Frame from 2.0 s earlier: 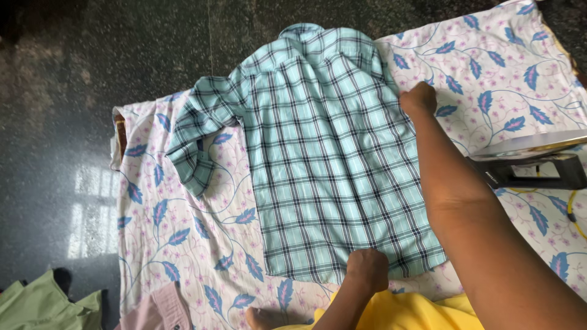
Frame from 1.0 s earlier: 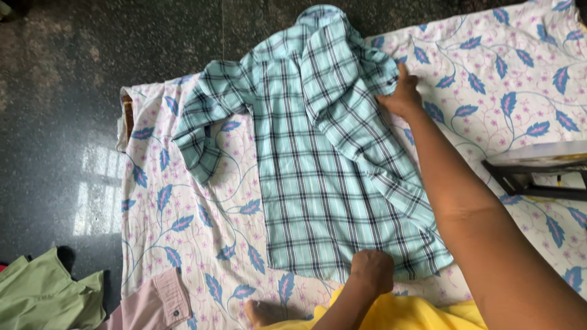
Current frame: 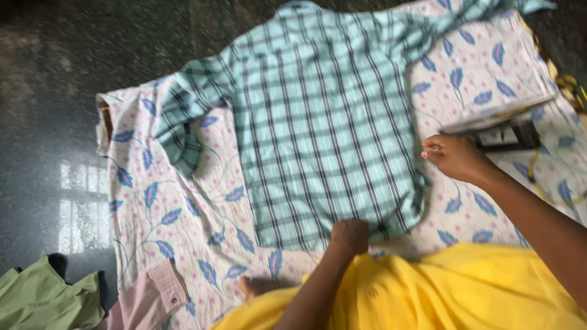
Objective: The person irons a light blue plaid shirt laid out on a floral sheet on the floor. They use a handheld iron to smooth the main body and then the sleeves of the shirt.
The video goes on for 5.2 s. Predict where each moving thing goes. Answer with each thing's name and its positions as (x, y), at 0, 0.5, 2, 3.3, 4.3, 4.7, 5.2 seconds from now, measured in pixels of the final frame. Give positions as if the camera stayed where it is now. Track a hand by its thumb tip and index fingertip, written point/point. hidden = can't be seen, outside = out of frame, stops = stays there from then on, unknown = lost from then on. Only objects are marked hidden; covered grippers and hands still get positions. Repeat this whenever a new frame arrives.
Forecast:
light blue plaid shirt: (323, 124) (318, 127) (326, 132) (324, 142) stops
iron with yellow cord: (495, 126) (495, 126) (495, 126) (495, 126) (418, 168) (378, 168) (361, 112)
left hand: (362, 242)/(361, 238) (364, 244)/(355, 235) (259, 236)/(249, 232) (369, 249)/(370, 240) (366, 234)/(365, 224) (360, 235)/(359, 229) (362, 241)/(360, 233)
right hand: (428, 154)/(430, 143) (422, 186)/(424, 182) (349, 257)/(340, 247) (435, 201)/(437, 198) (421, 165)/(438, 157) (364, 161)/(381, 149) (350, 98)/(367, 84)

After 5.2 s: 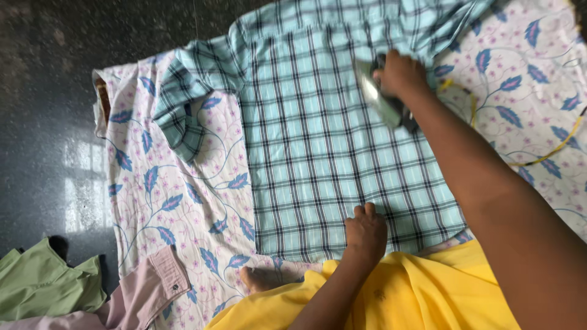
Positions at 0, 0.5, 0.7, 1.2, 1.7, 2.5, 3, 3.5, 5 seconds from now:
iron with yellow cord: (385, 93) (416, 179) (398, 107) (400, 64) (412, 189) (378, 76) (423, 188) (394, 75) (331, 114)
left hand: (377, 235)/(375, 227) (386, 242)/(380, 224) (386, 240)/(378, 223) (385, 241)/(377, 223) (387, 241)/(380, 220) (386, 245)/(379, 226) (374, 213)/(368, 191) (360, 209)/(355, 181) (295, 204)/(279, 181)
right hand: (374, 77)/(395, 61) (403, 162)/(422, 154) (388, 90)/(408, 81) (394, 36)/(417, 30) (402, 172)/(420, 164) (361, 52)/(383, 49) (410, 169)/(429, 163) (382, 50)/(403, 49) (322, 96)/(334, 82)

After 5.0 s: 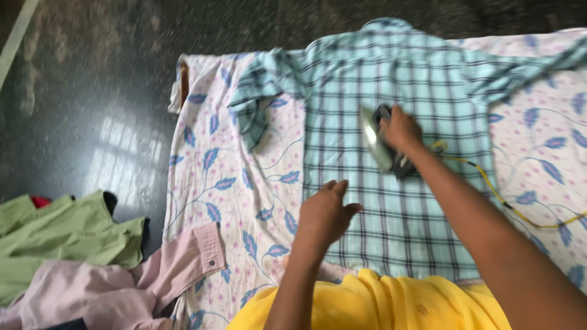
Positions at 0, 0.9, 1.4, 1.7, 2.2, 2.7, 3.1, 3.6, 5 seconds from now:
iron with yellow cord: (386, 140) (347, 198) (340, 113) (327, 189) (337, 167) (342, 158) (333, 255) (349, 143) (393, 251)
left hand: (358, 210)/(344, 187) (347, 211)/(333, 187) (340, 200)/(329, 189) (322, 198)/(318, 187) (323, 196)/(319, 183) (317, 184)/(315, 172) (316, 185)/(312, 177) (320, 184)/(315, 173) (327, 196)/(318, 181)
right hand: (382, 122)/(396, 112) (336, 182)/(351, 178) (324, 91)/(341, 87) (315, 171)/(324, 169) (324, 142)/(341, 148) (328, 141)/(340, 134) (332, 263)/(339, 243) (340, 125)/(356, 121) (390, 262)/(399, 248)

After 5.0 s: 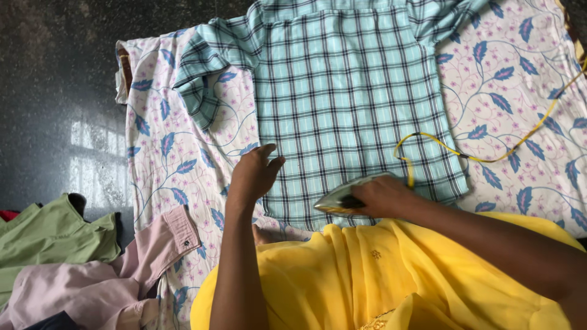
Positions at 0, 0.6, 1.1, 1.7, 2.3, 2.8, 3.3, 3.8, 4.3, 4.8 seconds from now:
iron with yellow cord: (356, 199) (407, 165) (349, 156) (400, 145) (345, 117) (384, 116) (344, 82) (374, 118) (351, 67) (353, 64)
left hand: (284, 157)/(274, 145) (286, 159)/(276, 146) (286, 161)/(277, 147) (286, 159)/(277, 145) (285, 161)/(276, 148) (285, 160)/(277, 146) (283, 160)/(275, 148) (284, 164)/(276, 152) (289, 167)/(280, 153) (288, 169)/(281, 156)
right hand: (353, 209)/(361, 196) (408, 169)/(421, 155) (346, 158)/(355, 146) (396, 140)/(412, 129) (337, 114)/(353, 104) (376, 107)/(394, 98) (337, 69)/(354, 62) (364, 99)/(382, 97) (346, 56)/(362, 45) (345, 47)/(361, 41)

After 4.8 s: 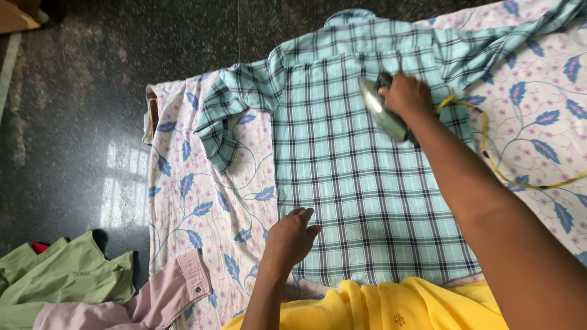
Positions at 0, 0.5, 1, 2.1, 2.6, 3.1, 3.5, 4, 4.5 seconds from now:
iron with yellow cord: (388, 109) (412, 165) (410, 85) (449, 179) (435, 102) (436, 170) (427, 218) (420, 232) (410, 232)
left hand: (317, 227)/(310, 211) (319, 230)/(312, 212) (315, 227)/(308, 209) (318, 226)/(310, 208) (316, 225)/(308, 208) (317, 227)/(310, 209) (321, 234)/(313, 221) (344, 258)/(333, 218) (345, 265)/(327, 217)
right hand: (379, 92)/(397, 86) (402, 148)/(422, 144) (403, 66)/(426, 60) (436, 159)/(452, 166) (428, 75)/(452, 76) (425, 151)/(444, 145) (413, 199)/(435, 193) (409, 216)/(428, 210) (402, 214)/(420, 208)

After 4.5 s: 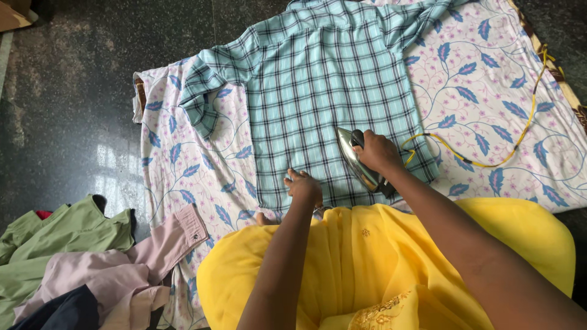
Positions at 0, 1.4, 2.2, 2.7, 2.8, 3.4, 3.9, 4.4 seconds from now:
iron with yellow cord: (363, 161) (314, 164) (325, 170) (340, 162) (311, 171) (365, 137) (295, 143) (356, 121)
left hand: (318, 205)/(300, 168) (283, 141)/(277, 130) (278, 136)/(274, 128) (282, 134)/(277, 128) (280, 135)/(275, 128) (285, 137)/(280, 129) stops
right hand: (355, 148)/(369, 141) (304, 162)/(309, 150) (322, 174)/(324, 161) (330, 166)/(340, 153) (300, 175)/(309, 161) (354, 135)/(364, 123) (285, 143)/(291, 134) (348, 119)/(358, 107)

